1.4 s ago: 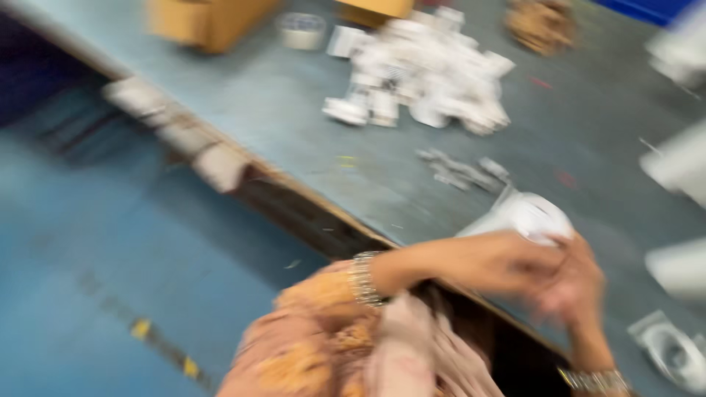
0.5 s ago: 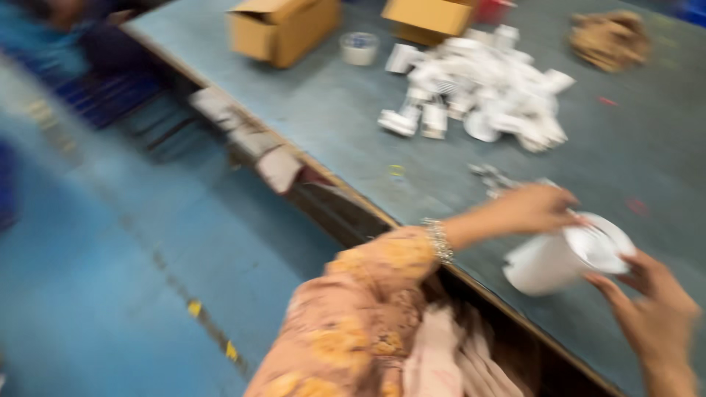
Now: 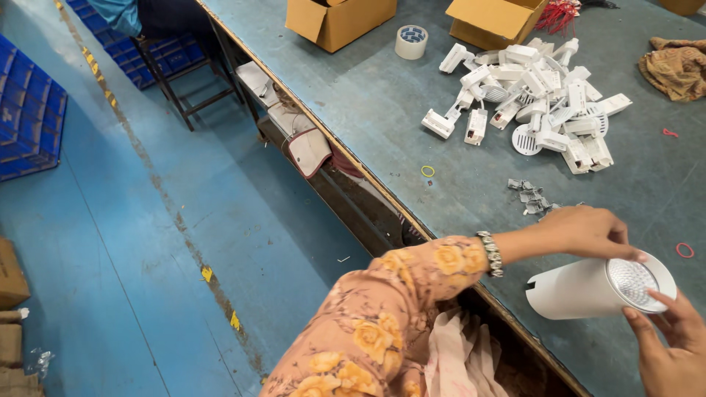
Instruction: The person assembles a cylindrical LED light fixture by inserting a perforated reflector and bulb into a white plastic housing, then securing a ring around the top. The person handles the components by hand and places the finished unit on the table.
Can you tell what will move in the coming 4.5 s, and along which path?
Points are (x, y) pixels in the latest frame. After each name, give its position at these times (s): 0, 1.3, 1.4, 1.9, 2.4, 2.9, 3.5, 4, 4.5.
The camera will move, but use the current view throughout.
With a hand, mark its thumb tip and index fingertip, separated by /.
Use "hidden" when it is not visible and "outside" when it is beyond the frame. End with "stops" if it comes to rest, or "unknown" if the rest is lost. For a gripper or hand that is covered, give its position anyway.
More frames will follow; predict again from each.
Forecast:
white cylindrical LED housing with reflector: (598, 288) (599, 283) (616, 288) (631, 285) (630, 290) (627, 286) (632, 289) (627, 290) (626, 291)
left hand: (632, 264)/(610, 252) (634, 247)/(604, 247) (640, 250)/(619, 247) (652, 243)/(635, 239) (652, 244)/(632, 241) (652, 246)/(636, 240) (667, 252)/(639, 244) (647, 250)/(631, 243) (642, 253)/(627, 242)
right hand: (627, 311)/(645, 298) (628, 310)/(646, 301) (641, 311)/(677, 305) (653, 310)/(686, 300) (644, 309)/(697, 301) (641, 305)/(671, 301) (643, 308)/(665, 305) (641, 310)/(674, 307) (637, 314)/(684, 305)

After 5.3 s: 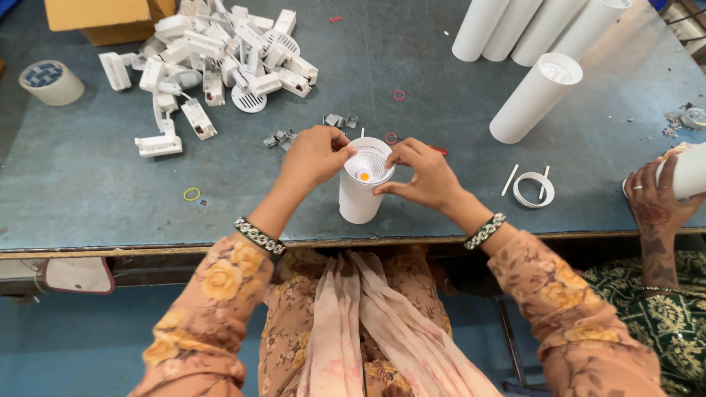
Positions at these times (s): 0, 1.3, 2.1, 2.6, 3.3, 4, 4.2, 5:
right hand: (374, 193)/(387, 165) (366, 198)/(378, 184) (365, 204)/(377, 189) (371, 200)/(382, 182) (370, 198)/(380, 178) (372, 195)/(381, 176) (365, 197)/(370, 187) (366, 199)/(372, 187)

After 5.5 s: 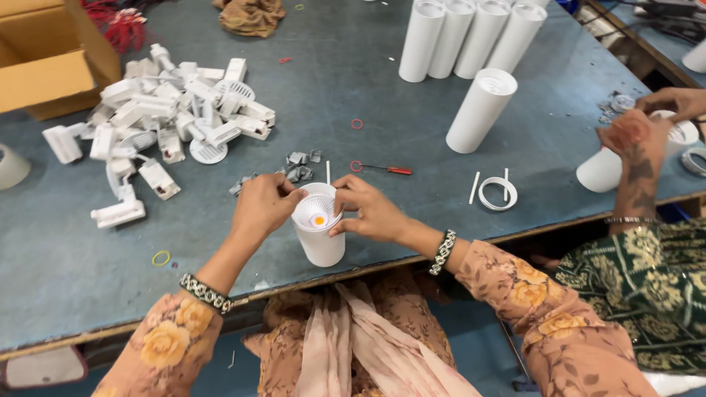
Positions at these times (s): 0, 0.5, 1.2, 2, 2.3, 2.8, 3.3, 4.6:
white cylindrical LED housing with reflector: (319, 224) (319, 218) (311, 223) (305, 224) (316, 220) (398, 210) (407, 216) (372, 199)
left hand: (300, 193)/(288, 197) (302, 187)/(292, 185) (299, 186)/(288, 188) (293, 189)/(282, 198) (308, 211)/(302, 181) (386, 241)/(374, 194) (399, 244)/(390, 200) (382, 218)/(357, 185)
right hand: (328, 236)/(334, 215) (330, 228)/(335, 193) (313, 237)/(321, 216) (312, 236)/(322, 215) (336, 219)/(340, 202) (420, 216)/(417, 184) (432, 220)/(428, 194) (383, 184)/(395, 177)

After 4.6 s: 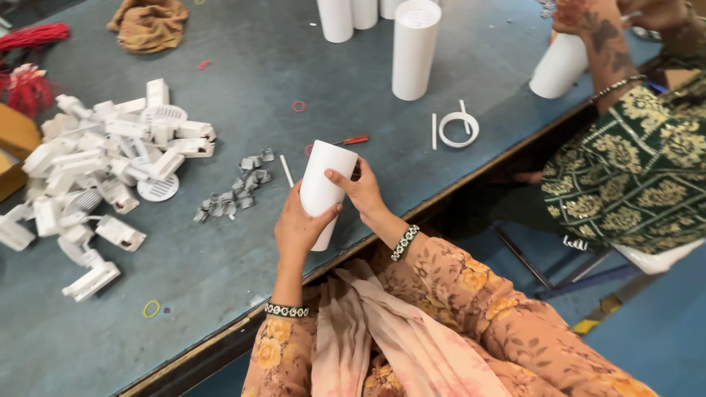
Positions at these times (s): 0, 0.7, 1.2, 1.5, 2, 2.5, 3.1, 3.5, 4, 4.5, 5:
white cylindrical LED housing with reflector: (325, 190) (301, 220) (303, 239) (298, 241) (294, 238) (309, 226) (303, 228) (303, 230) (300, 223) (311, 214) (312, 216)
left hand: (340, 208)/(305, 181) (327, 248)/(282, 226) (331, 262)/(282, 245) (330, 264)/(280, 249) (326, 261)/(276, 248) (303, 267)/(278, 229) (278, 208)/(273, 205) (278, 209)/(272, 210) (276, 195)/(273, 196) (288, 172)/(285, 169) (282, 199)/(275, 200)
right hand: (330, 172)/(344, 156) (307, 239)/(316, 178) (317, 267)/(316, 202) (315, 270)/(311, 205) (311, 265)/(307, 201) (323, 251)/(320, 198) (310, 264)/(315, 239) (309, 266)/(313, 251) (300, 254)/(307, 235) (305, 233)/(304, 215) (325, 239)/(325, 203)

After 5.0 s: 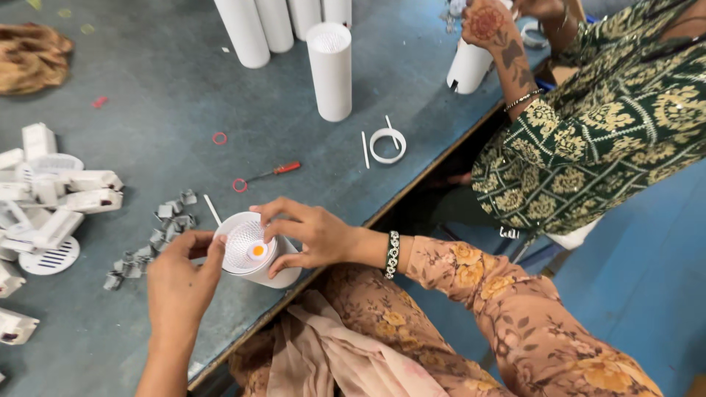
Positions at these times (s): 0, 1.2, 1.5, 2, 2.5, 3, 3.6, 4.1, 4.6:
white cylindrical LED housing with reflector: (256, 250) (233, 263) (234, 253) (239, 240) (316, 181) (374, 179) (382, 180) (316, 214) (253, 241)
left hand: (220, 238)/(212, 239) (211, 227)/(201, 234) (178, 252)/(191, 229) (253, 274)/(237, 260) (259, 274)/(259, 265) (265, 275)/(266, 267) (270, 275)/(272, 269) (266, 280)/(266, 272) (271, 284)/(238, 267)
right hand: (273, 273)/(267, 236) (242, 275)/(243, 262) (256, 281)/(263, 220) (255, 287)/(262, 232) (349, 207)/(299, 207) (356, 216)/(337, 198) (364, 211)/(358, 195) (306, 261)/(312, 221) (269, 286)/(273, 229)

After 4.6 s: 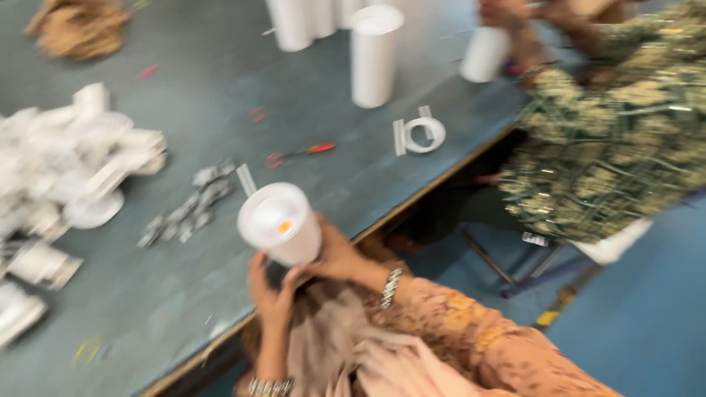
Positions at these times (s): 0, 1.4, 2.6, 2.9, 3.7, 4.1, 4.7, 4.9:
white cylindrical LED housing with reflector: (281, 225) (253, 245) (330, 320) (342, 311) (329, 327) (332, 327) (331, 327) (336, 335)
left hand: (295, 269)/(264, 249) (224, 215)/(224, 215) (307, 318)/(312, 305) (322, 309)/(324, 294) (314, 317)/(312, 314) (317, 314)/(316, 312) (323, 312)/(315, 313) (319, 332)/(314, 329)
right hand: (294, 270)/(301, 215) (270, 259)/(275, 238) (341, 327)/(329, 292) (356, 317)/(343, 286) (347, 345)/(342, 326) (348, 344)/(349, 336) (345, 350)/(344, 346) (355, 344)/(351, 336)

